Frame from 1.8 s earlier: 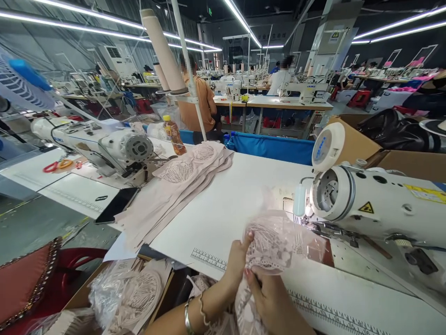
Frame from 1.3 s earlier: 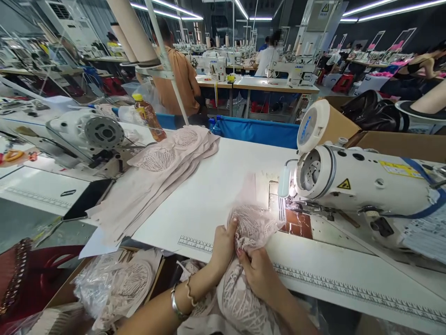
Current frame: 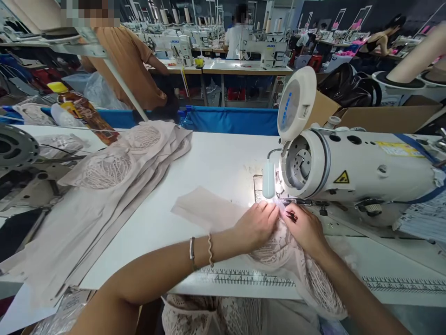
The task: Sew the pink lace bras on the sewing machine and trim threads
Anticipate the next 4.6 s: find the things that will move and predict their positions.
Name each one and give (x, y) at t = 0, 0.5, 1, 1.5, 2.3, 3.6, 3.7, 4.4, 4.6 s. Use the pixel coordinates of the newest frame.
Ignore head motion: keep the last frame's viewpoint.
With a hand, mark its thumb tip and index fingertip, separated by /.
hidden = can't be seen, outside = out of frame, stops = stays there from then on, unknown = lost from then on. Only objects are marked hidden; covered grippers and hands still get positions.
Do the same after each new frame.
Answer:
pink lace bra: (282, 247) (284, 252) (285, 254) (286, 253) (282, 242) (281, 234) (281, 234) (281, 228) (280, 229)
small dark thread snips: (291, 217) (285, 224) (281, 225) (282, 222) (281, 219) (293, 228) (295, 228) (294, 223) (300, 225)
left hand: (276, 222)/(276, 214) (284, 237)/(279, 214) (283, 237)/(279, 211) (283, 234)/(277, 207) (263, 212)/(272, 219) (279, 235)/(274, 221) stops
right hand: (283, 212)/(285, 218) (287, 217)/(282, 218) (289, 221)/(275, 207) (289, 218)/(276, 207) (291, 215)/(276, 209) (298, 226)/(277, 207) (298, 225)/(277, 211) (293, 216)/(275, 210) (293, 221)/(288, 212)

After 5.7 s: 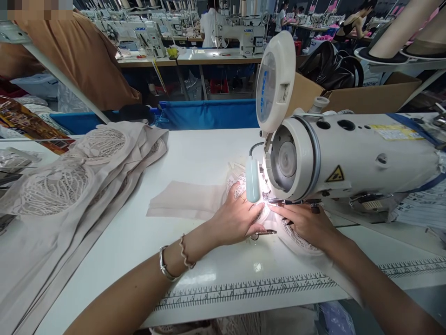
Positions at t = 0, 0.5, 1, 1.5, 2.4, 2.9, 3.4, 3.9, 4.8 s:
pink lace bra: (272, 221) (268, 218) (268, 215) (272, 220) (268, 224) (262, 225) (259, 230) (246, 226) (239, 213)
small dark thread snips: (288, 221) (290, 222) (290, 221) (290, 210) (286, 223) (285, 222) (294, 227) (288, 228) (288, 230)
left hand: (269, 229)/(261, 209) (251, 213)/(258, 214) (251, 204)/(254, 211) (279, 237)/(262, 221) (258, 220)/(264, 208) (249, 207)/(260, 204) (266, 227)/(269, 227) (265, 217)/(262, 217) (257, 211)/(260, 216)
right hand: (293, 214)/(270, 209) (297, 218)/(272, 207) (296, 218)/(275, 205) (283, 209)/(280, 207) (293, 218)/(268, 205) (291, 216)/(268, 205) (296, 221)/(275, 215) (297, 221)/(267, 215) (293, 216)/(269, 214)

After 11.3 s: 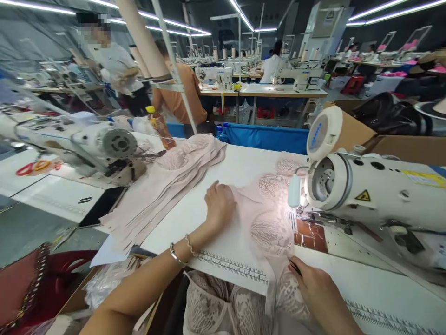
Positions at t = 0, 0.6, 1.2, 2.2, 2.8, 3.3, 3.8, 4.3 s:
pink lace bra: (287, 288) (308, 265) (310, 269) (306, 264) (306, 264) (306, 266) (305, 264) (302, 256)
small dark thread snips: (295, 267) (304, 248) (312, 233) (308, 235) (302, 238) (301, 239) (307, 235) (302, 233)
left hand: (233, 200)/(230, 188) (304, 265)/(311, 250) (304, 254)/(307, 251) (301, 249)/(298, 227) (299, 248)/(301, 229) (300, 245)/(300, 223) (298, 245)/(298, 232) (287, 229)/(293, 232)

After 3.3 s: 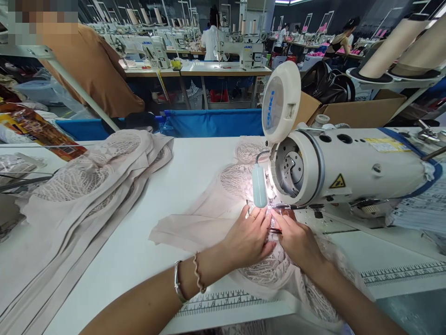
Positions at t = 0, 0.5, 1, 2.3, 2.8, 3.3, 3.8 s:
pink lace bra: (286, 261) (285, 259) (279, 251) (280, 243) (279, 240) (278, 234) (281, 236)
small dark thread snips: (275, 231) (281, 224) (275, 223) (285, 233) (287, 231) (288, 227) (304, 243)
left hand: (276, 240)/(272, 214) (274, 240)/(271, 224) (260, 226)/(267, 227) (276, 242)/(266, 232) (279, 248)/(268, 225) stops
right hand: (286, 225)/(269, 211) (282, 220)/(276, 218) (282, 216)/(270, 213) (296, 232)/(271, 210) (294, 225)/(271, 213) (290, 219)/(268, 212) (311, 236)/(286, 226)

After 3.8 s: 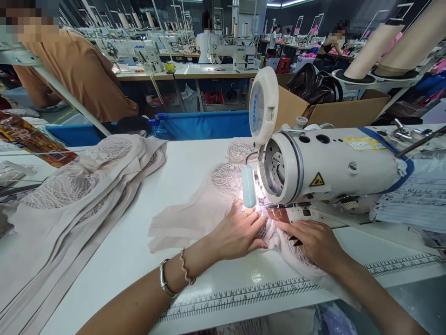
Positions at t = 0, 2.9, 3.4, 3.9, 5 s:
pink lace bra: (227, 177) (115, 152) hidden hidden hidden
small dark thread snips: (296, 241) (215, 214) (241, 296) outside outside
left hand: (272, 248)/(262, 222) (3, 124)/(50, 108) outside/(204, 328) outside outside
right hand: (303, 233)/(278, 225) (215, 202)/(211, 220) (212, 310)/(244, 304) outside outside

